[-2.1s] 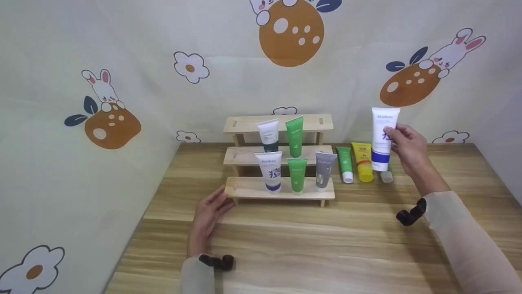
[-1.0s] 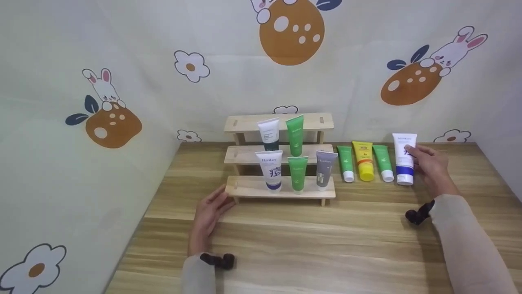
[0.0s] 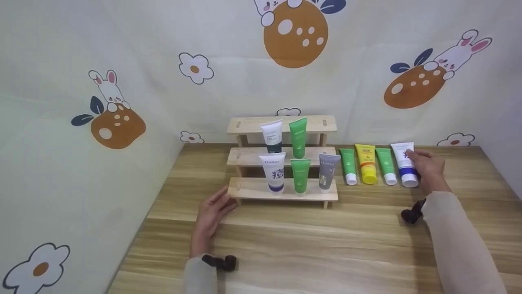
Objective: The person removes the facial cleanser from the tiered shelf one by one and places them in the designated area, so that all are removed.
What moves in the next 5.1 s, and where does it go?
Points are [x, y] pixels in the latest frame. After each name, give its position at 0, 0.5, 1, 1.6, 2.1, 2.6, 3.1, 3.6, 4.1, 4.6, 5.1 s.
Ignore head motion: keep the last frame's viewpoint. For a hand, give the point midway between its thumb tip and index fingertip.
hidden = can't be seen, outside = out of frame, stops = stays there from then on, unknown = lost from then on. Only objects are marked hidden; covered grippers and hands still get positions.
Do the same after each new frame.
green tube with white cap: [299, 138] [299, 138] [299, 138] [299, 138] [299, 138] [299, 138] [299, 138] [308, 134] [337, 124] [366, 136] [397, 148]
right hand: [409, 153] [411, 144] [383, 125] [340, 113] [315, 117] [300, 126] [294, 135] [305, 129] [337, 115] [366, 126] [398, 137]

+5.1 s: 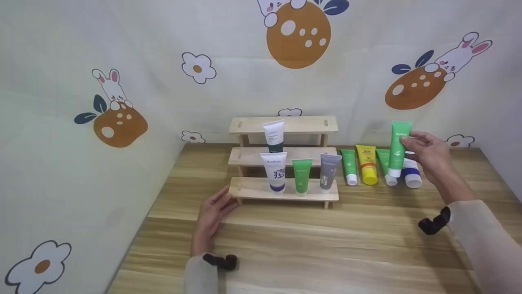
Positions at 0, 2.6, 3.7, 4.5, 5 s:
green tube with white cap: [398, 149] [432, 170] stops
right hand: [399, 138] [430, 150] [364, 107] [299, 118] [286, 124]

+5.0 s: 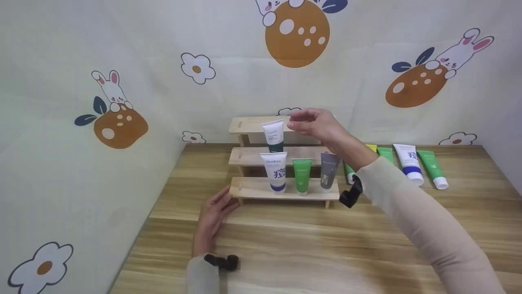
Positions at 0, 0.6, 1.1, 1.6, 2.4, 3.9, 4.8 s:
white and dark green tube: [275, 137] [274, 137] [275, 137] [281, 130] [337, 103] [363, 176] [360, 201]
right hand: [285, 123] [275, 131] [274, 135] [281, 122] [338, 93] [363, 164] [356, 186]

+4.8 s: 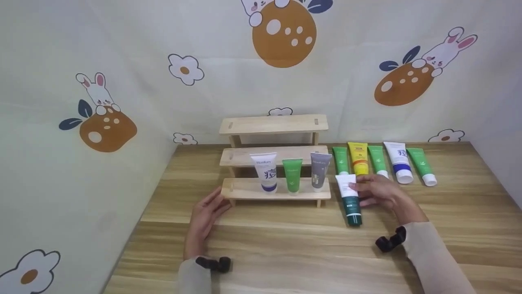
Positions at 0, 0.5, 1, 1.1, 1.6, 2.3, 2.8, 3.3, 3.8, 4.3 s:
right hand: [348, 185] [347, 188] [346, 188] [347, 189] [357, 182] [335, 167] [322, 170] stops

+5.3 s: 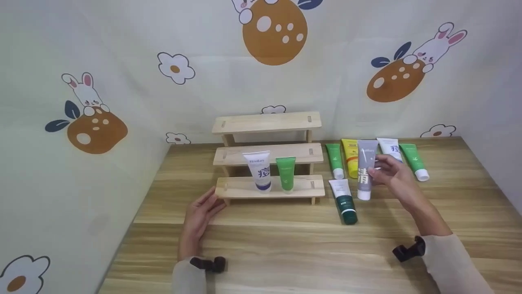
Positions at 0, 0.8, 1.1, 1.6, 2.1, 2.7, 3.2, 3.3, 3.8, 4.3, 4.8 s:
gray tube with white cap: [366, 169] [365, 189] [366, 195] [366, 199] [365, 200] [365, 200] [366, 199] [365, 207] stops
right hand: [367, 166] [363, 184] [363, 190] [362, 192] [359, 190] [360, 191] [362, 190] [363, 187] [351, 177] [328, 182] [306, 170]

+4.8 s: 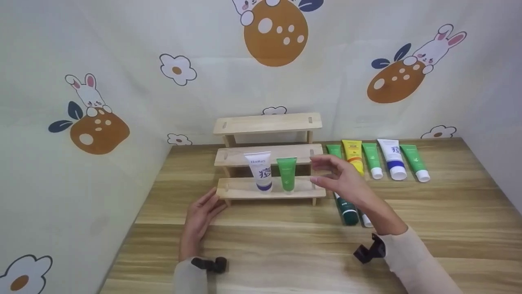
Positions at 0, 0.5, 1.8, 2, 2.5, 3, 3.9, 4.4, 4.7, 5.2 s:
green tube with white cap: [287, 174] [287, 174] [288, 174] [287, 175] [290, 172] [315, 171] [377, 184] [387, 190] [387, 196] [384, 200]
right hand: [307, 171] [292, 166] [285, 176] [285, 175] [286, 171] [313, 166] [376, 173] [386, 180] [385, 188] [380, 192]

